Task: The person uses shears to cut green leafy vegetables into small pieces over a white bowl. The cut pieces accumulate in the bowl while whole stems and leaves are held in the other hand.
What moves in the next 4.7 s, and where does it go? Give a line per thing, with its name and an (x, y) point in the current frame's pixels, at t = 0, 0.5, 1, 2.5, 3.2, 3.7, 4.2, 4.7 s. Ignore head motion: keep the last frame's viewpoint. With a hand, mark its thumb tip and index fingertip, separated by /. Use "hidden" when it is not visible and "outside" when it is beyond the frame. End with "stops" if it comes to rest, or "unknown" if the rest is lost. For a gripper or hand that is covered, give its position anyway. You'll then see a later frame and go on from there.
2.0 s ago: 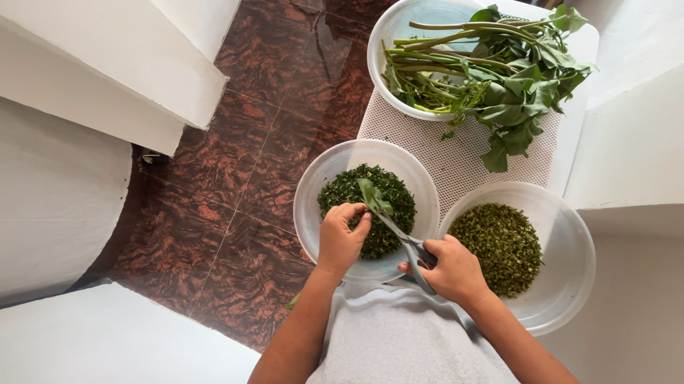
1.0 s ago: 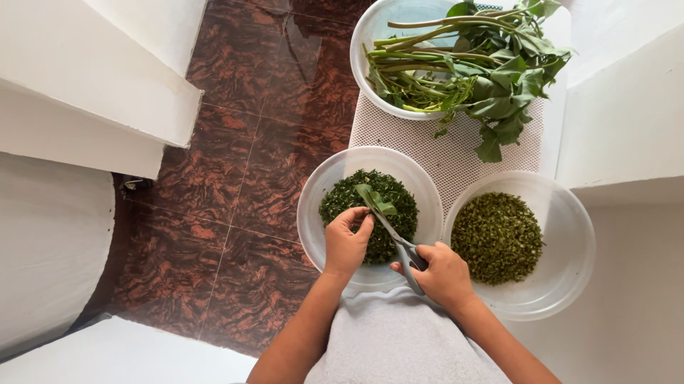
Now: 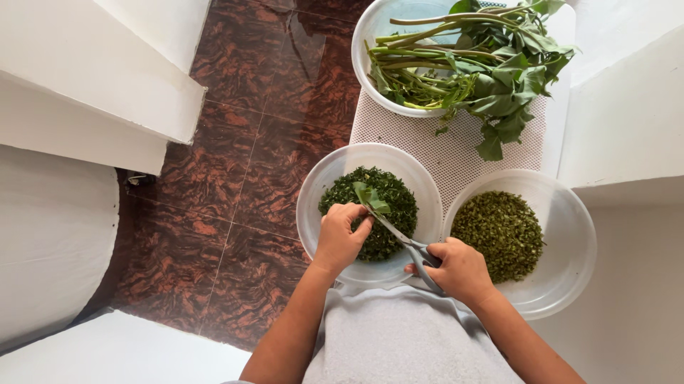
gray-handled shears: (406, 241) (408, 243) (409, 241) (410, 237) (392, 235) (392, 235) (391, 236) (402, 235)
left hand: (371, 219)/(370, 216) (372, 222)/(370, 216) (372, 222)/(371, 216) (367, 214)/(365, 209) (364, 204)/(366, 202) (363, 205)/(365, 200) (364, 206)/(365, 200) (366, 210)/(370, 205)
right hand: (407, 272)/(432, 265) (411, 275)/(435, 265) (409, 272)/(438, 265) (406, 266)/(430, 258) (386, 260)/(412, 258) (385, 262)/(411, 260) (385, 261)/(410, 261) (401, 268)/(428, 260)

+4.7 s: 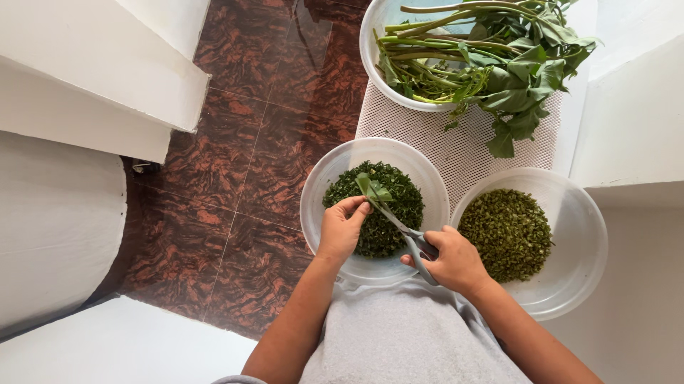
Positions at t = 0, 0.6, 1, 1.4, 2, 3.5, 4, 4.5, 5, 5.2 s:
left hand: (368, 205)/(372, 199) (370, 205)/(369, 201) (374, 211)/(376, 210) (374, 211)/(376, 210) (366, 203)/(369, 198) (365, 207)/(368, 199) (372, 212)/(373, 206) (369, 212)/(368, 208) (372, 217)/(373, 217) (372, 216)/(372, 213)
right hand: (402, 263)/(429, 256) (406, 257)/(426, 250) (413, 263)/(441, 253) (416, 258)/(442, 250) (397, 260)/(419, 254) (394, 257)/(419, 253) (404, 265)/(429, 258) (404, 263)/(425, 255) (406, 265)/(434, 256) (408, 262)/(437, 257)

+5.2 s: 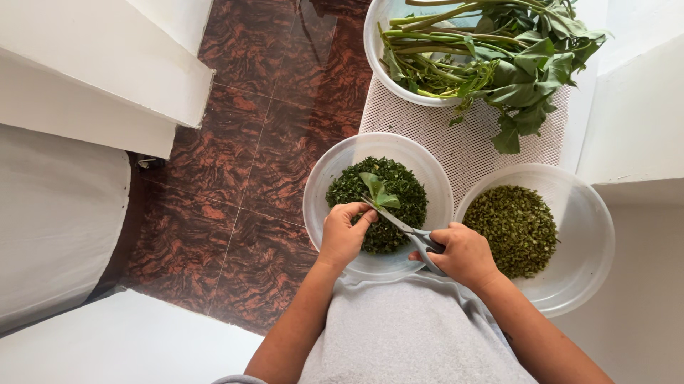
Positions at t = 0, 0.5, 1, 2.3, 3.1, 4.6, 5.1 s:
gray-handled shears: (410, 231) (396, 233) (397, 232) (416, 234) (414, 238) (425, 237) (427, 237)
small bunch of green leaves: (378, 195) (378, 193) (375, 192) (388, 190) (387, 192) (393, 199) (392, 199)
left hand: (374, 213)/(373, 210) (364, 204)/(366, 201) (366, 211)/(367, 204) (381, 209)/(381, 207) (378, 215)/(366, 190) (380, 219)/(379, 214) (381, 222)/(381, 215)
right hand: (410, 260)/(439, 254) (392, 263)/(414, 255) (394, 258)/(412, 253) (415, 263)/(440, 257) (412, 267)/(442, 267) (426, 262)/(445, 266) (430, 262)/(437, 261)

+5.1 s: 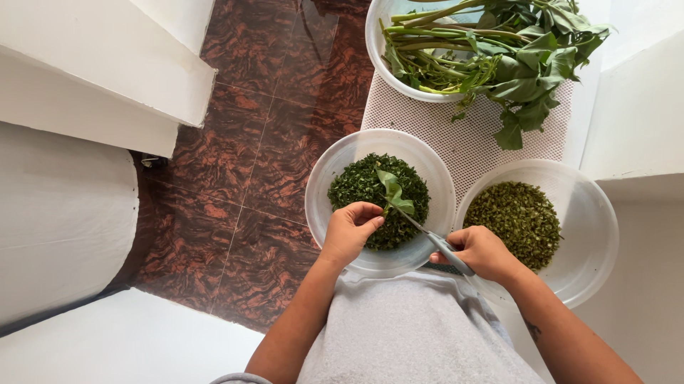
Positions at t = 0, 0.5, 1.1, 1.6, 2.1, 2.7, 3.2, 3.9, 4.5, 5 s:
gray-handled shears: (429, 235) (427, 236) (426, 238) (427, 239) (425, 237) (426, 220) (420, 178) (426, 171) (417, 167) (411, 181)
left hand: (382, 220)/(382, 213) (380, 218)/(381, 212) (377, 216)/(379, 210) (377, 216)/(378, 210) (377, 214)/(376, 208) (387, 208)/(377, 198) (384, 205)/(386, 199) (390, 204)/(391, 194) (395, 206)/(395, 177) (392, 206)/(396, 199)
right hand: (432, 259)/(438, 259) (431, 261)/(436, 260) (431, 263)/(439, 264) (431, 263)/(440, 265) (431, 262)/(435, 264) (419, 241)/(424, 248) (403, 201)/(402, 194) (407, 198)/(406, 187) (405, 198)/(407, 193) (399, 206)/(396, 193)

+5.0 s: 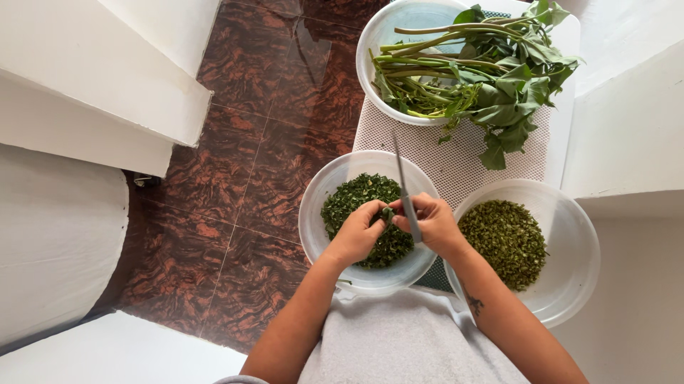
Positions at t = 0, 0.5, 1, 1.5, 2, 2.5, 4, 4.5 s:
gray-handled shears: (405, 196) (417, 185) (426, 183) (409, 200) (408, 239) stops
small bunch of green leaves: (387, 214) (386, 212) (395, 214) (386, 208) (373, 207) (370, 209) (370, 218) (368, 218)
left hand: (387, 221)/(391, 215) (386, 217)/(379, 187) (395, 219)/(403, 209) (384, 218)/(383, 207) (373, 215)/(370, 203) (370, 219)/(367, 208) (372, 229)/(375, 219) (373, 229)/(374, 223)
right hand: (393, 221)/(391, 208) (396, 212)/(395, 207) (404, 212)/(404, 206) (395, 224)/(403, 223) (399, 267)/(429, 267) (401, 268)/(431, 266) (410, 268)/(437, 257) (409, 263)/(439, 259)

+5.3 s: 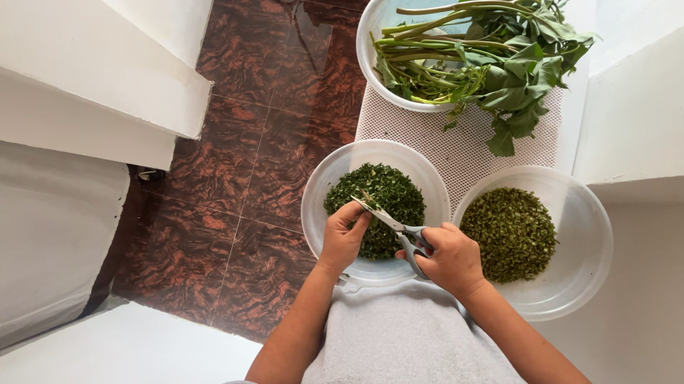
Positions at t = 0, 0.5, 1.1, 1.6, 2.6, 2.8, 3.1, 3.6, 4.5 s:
gray-handled shears: (401, 229) (400, 226) (401, 227) (404, 231) (411, 234) (417, 226) (402, 201) (400, 202) (405, 229)
small bunch of green leaves: (367, 210) (366, 209) (366, 209) (370, 207) (371, 211) (373, 210) (384, 215) (384, 222) (366, 209)
left hand: (370, 213)/(376, 206) (372, 213)/(377, 207) (372, 212)/(376, 205) (375, 214)/(380, 209) (375, 217)/(379, 211) (374, 216)/(376, 203) (378, 220)/(379, 207) (385, 230)/(387, 209) (370, 215)/(375, 209)
right hand: (397, 254)/(426, 250) (394, 248)/(426, 248) (397, 254)/(427, 245) (398, 255)/(428, 252) (408, 263)/(439, 256) (411, 254)/(430, 247) (399, 227)/(407, 217) (393, 222)/(392, 221) (404, 256)/(434, 250)

